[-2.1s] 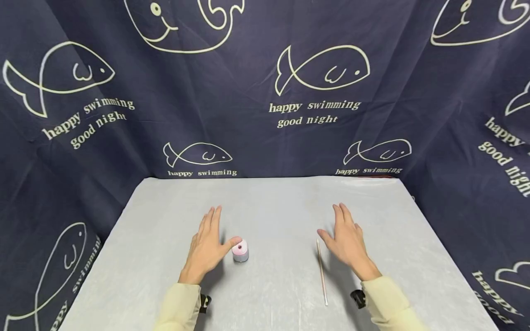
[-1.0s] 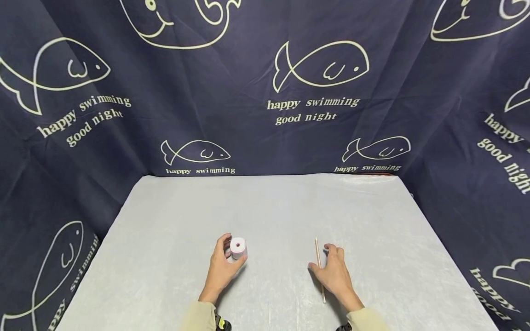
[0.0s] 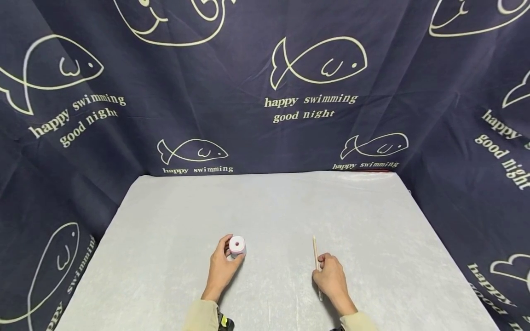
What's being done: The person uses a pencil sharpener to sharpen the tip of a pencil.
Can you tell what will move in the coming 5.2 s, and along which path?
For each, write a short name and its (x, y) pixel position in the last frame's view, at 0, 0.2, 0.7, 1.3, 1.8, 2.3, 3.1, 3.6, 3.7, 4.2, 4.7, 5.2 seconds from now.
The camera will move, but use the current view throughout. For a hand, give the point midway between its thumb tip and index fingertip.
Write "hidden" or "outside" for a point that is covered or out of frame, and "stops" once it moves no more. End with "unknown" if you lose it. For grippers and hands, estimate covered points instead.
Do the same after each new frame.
light blue and pink pencil sharpener: (237, 247) (236, 247) (232, 240) (242, 235) (252, 238) (256, 241) (259, 245) (259, 251) (257, 250) (254, 248) (262, 250) (250, 245)
yellow pencil: (317, 266) (319, 265) (320, 242) (307, 234) (298, 237) (291, 240) (293, 242) (293, 251) (291, 251) (290, 246) (296, 250) (286, 242)
left hand: (242, 246) (242, 246) (238, 238) (247, 235) (258, 238) (264, 243) (270, 244) (270, 253) (268, 250) (265, 249) (274, 249) (261, 243)
right hand: (323, 269) (325, 267) (328, 248) (316, 236) (306, 239) (299, 241) (293, 243) (288, 255) (287, 254) (290, 245) (293, 253) (285, 243)

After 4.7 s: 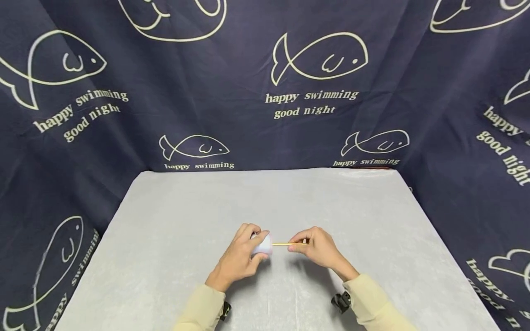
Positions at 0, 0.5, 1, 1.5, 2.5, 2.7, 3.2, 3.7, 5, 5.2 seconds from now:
light blue and pink pencil sharpener: (262, 245) (251, 239) (251, 238) (254, 240) (253, 239) (258, 241) (262, 247) (253, 239) (255, 248) (255, 249)
yellow pencil: (296, 245) (286, 237) (287, 236) (289, 239) (289, 237) (293, 241) (295, 247) (288, 237) (290, 249) (290, 247)
left hand: (274, 244) (261, 238) (263, 238) (267, 241) (265, 237) (271, 240) (274, 248) (265, 238) (269, 248) (267, 245)
right hand: (293, 248) (285, 237) (288, 237) (288, 239) (290, 238) (293, 241) (292, 252) (289, 239) (290, 252) (292, 249)

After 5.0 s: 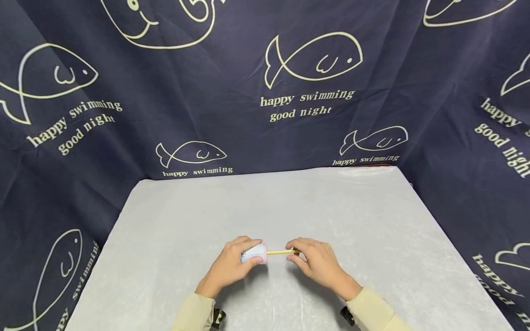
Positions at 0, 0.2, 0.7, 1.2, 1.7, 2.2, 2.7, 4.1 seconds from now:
light blue and pink pencil sharpener: (255, 253) (255, 253) (259, 250) (258, 246) (250, 244) (258, 249) (258, 247) (261, 257)
yellow pencil: (291, 252) (290, 250) (294, 249) (292, 242) (287, 241) (292, 245) (292, 244) (294, 255)
left hand: (269, 252) (267, 249) (273, 251) (271, 246) (264, 240) (273, 247) (272, 247) (275, 257)
right hand: (291, 255) (292, 252) (294, 254) (292, 246) (291, 241) (291, 248) (291, 249) (292, 259)

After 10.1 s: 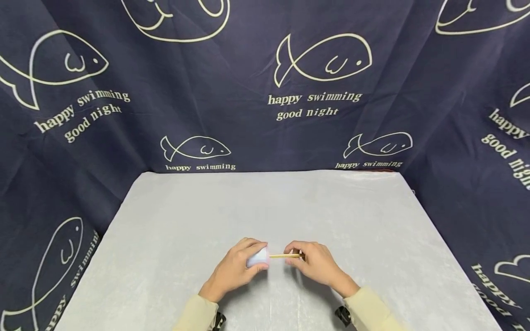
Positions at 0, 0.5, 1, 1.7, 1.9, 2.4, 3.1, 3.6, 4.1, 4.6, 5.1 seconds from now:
light blue and pink pencil sharpener: (258, 257) (255, 246) (260, 249) (255, 245) (255, 242) (260, 254) (253, 244) (260, 249) (257, 246) (260, 243) (265, 249)
yellow pencil: (292, 256) (290, 247) (292, 249) (288, 242) (288, 241) (289, 253) (288, 242) (291, 250) (289, 243) (291, 242) (294, 249)
left hand: (273, 256) (271, 244) (273, 250) (267, 245) (267, 243) (271, 251) (267, 242) (274, 247) (269, 245) (273, 242) (276, 249)
right hand: (290, 260) (289, 248) (289, 253) (288, 242) (290, 240) (289, 255) (291, 242) (287, 252) (290, 245) (291, 242) (290, 251)

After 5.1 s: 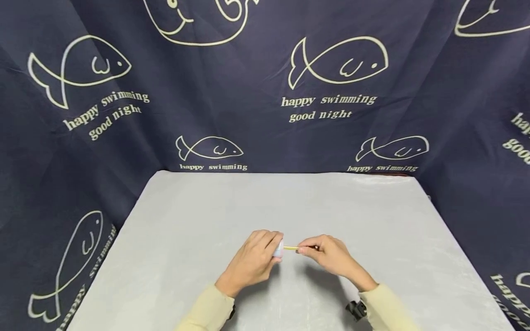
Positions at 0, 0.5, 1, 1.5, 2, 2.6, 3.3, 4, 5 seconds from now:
light blue and pink pencil sharpener: (276, 248) (270, 243) (270, 247) (272, 249) (269, 242) (270, 249) (269, 251) (264, 246) (277, 254)
right hand: (301, 252) (307, 240) (303, 252) (306, 250) (305, 242) (301, 254) (304, 255) (303, 250) (310, 259)

